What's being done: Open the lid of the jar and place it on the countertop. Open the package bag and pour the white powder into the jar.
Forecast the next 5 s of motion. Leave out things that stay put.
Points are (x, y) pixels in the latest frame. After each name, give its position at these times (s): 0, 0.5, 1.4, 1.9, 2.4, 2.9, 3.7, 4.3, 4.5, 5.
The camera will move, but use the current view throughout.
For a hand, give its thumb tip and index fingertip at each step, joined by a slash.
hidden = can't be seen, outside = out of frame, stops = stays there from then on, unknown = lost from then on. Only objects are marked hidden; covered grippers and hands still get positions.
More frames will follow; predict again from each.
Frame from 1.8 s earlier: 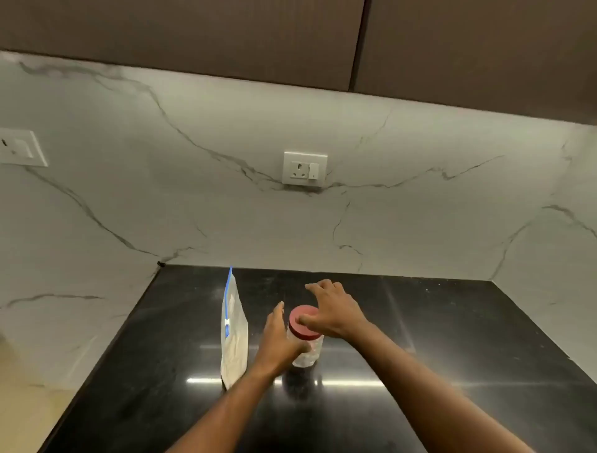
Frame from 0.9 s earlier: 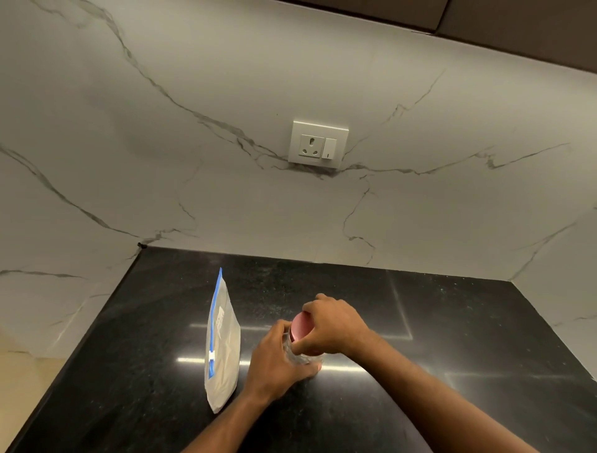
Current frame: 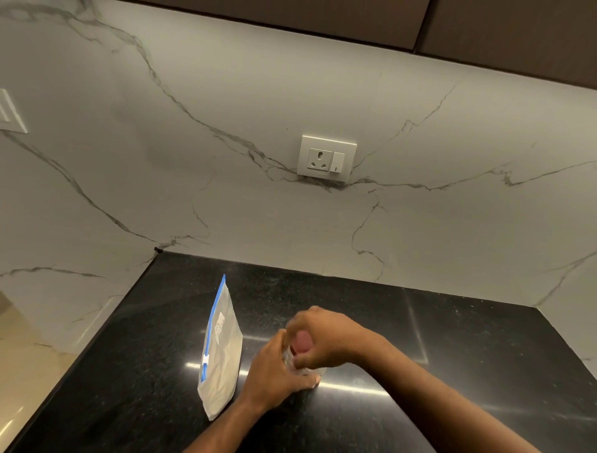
red jar lid: (307, 342) (305, 339) (357, 357) (354, 376) stops
left hand: (321, 381)/(304, 341) (321, 382)/(304, 342) (321, 379)/(306, 332) (302, 381)/(296, 349) (210, 390)/(192, 376) (196, 388)/(188, 379) (206, 330)/(206, 321) (213, 332)/(219, 332) (214, 331)/(221, 332) (190, 321)/(196, 324)
right hand: (292, 360)/(287, 341) (283, 349)/(292, 314) (344, 371)/(367, 371) (328, 365)/(336, 356) (218, 366)/(186, 356) (227, 335)/(207, 328) (219, 321)/(218, 333) (223, 323)/(216, 327) (227, 322)/(219, 328) (242, 319)/(231, 333)

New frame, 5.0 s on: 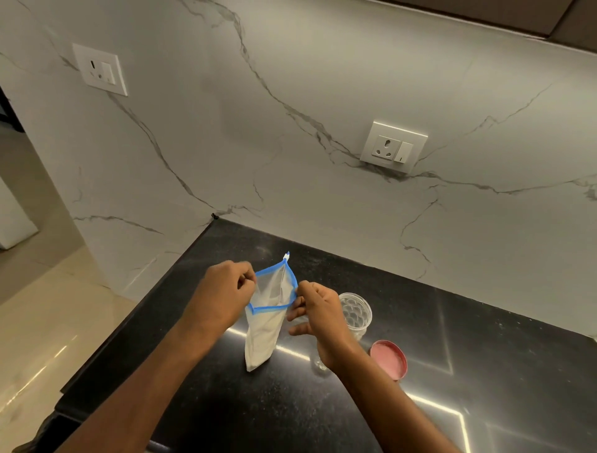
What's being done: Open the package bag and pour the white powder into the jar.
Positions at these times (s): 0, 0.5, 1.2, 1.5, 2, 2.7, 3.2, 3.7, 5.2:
translucent plastic bag with blue zipper: (268, 310) (263, 324) (323, 238) (370, 244) (422, 291) (420, 298) (416, 298) (408, 295) (408, 293)
left hand: (251, 278)/(256, 281) (298, 269)/(282, 278) (364, 192)/(354, 208) (425, 196)/(417, 202) (420, 240)/(423, 245) (374, 261)/(380, 261) (367, 276)/(369, 266) (355, 273)/(358, 265) (357, 277)/(358, 265)
right hand: (298, 285)/(286, 295) (278, 292)/(269, 298) (390, 271)/(385, 270) (417, 289)/(399, 297) (504, 322)/(495, 323) (485, 301)/(506, 300) (483, 285)/(501, 276) (471, 277)/(483, 266) (470, 274)/(482, 259)

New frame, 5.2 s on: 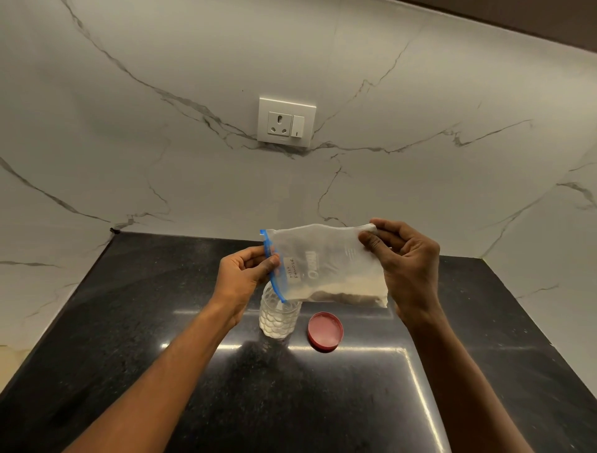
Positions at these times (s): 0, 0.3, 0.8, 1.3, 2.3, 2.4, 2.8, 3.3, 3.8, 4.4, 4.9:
left hand: (274, 261)/(274, 250) (276, 262)/(275, 250) (314, 249)/(290, 206) (334, 243)/(341, 243) (271, 283)/(276, 279) (271, 283)/(277, 279) (273, 284)/(277, 277) stops
right hand: (366, 235)/(374, 219) (366, 234)/(374, 217) (364, 240)/(370, 225) (357, 271)/(357, 262) (365, 258)/(359, 257) (364, 258)/(359, 259) (365, 253)/(360, 256) (362, 254)/(357, 257) (366, 251)/(361, 255) (371, 254)/(365, 257) (375, 253)/(369, 256)

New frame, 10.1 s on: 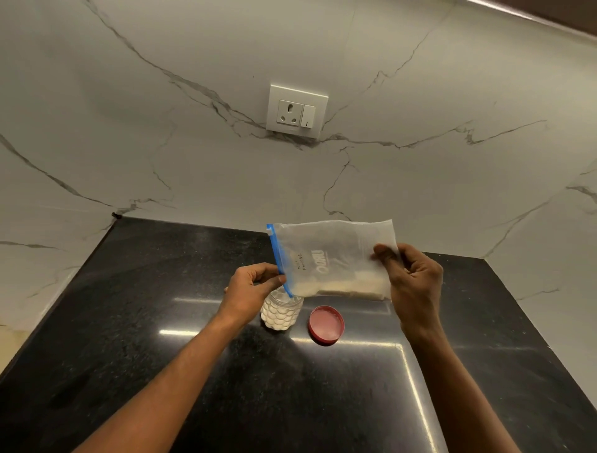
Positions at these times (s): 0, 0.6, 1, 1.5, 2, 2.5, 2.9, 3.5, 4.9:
translucent plastic bag with blue zipper: (335, 259) (333, 259) (333, 259) (332, 256) (331, 255) (328, 254) (327, 253) (323, 250) (328, 252)
right hand: (380, 247)/(374, 253) (376, 250)/(372, 252) (377, 249)/(372, 250) (376, 247)/(370, 251) (377, 244)/(370, 248) (369, 243)/(363, 244) (371, 233)/(367, 238) (364, 229)/(359, 233) (369, 232)/(365, 234)

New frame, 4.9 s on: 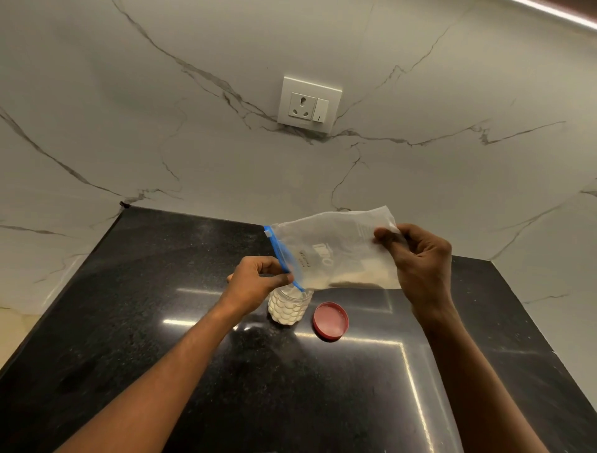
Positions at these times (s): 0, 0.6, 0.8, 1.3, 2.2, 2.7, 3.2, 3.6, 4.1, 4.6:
translucent plastic bag with blue zipper: (337, 249) (337, 251) (337, 249) (330, 255) (333, 260) (337, 257) (334, 256) (331, 253) (327, 251) (324, 247)
left hand: (291, 278)/(291, 270) (289, 278)/(289, 271) (289, 278)/(289, 270) (289, 278)/(290, 269) (337, 237)/(325, 248) (296, 266)/(272, 233) (286, 265)/(289, 254) (285, 272)/(288, 258) stops
right hand: (380, 231)/(375, 232) (378, 233)/(375, 232) (380, 232)/(376, 232) (375, 237)/(368, 241) (364, 278)/(368, 269) (382, 273)/(376, 275) (382, 270)/(381, 268) (380, 265)/(379, 261) (373, 264)/(378, 258) (366, 261)/(368, 257)

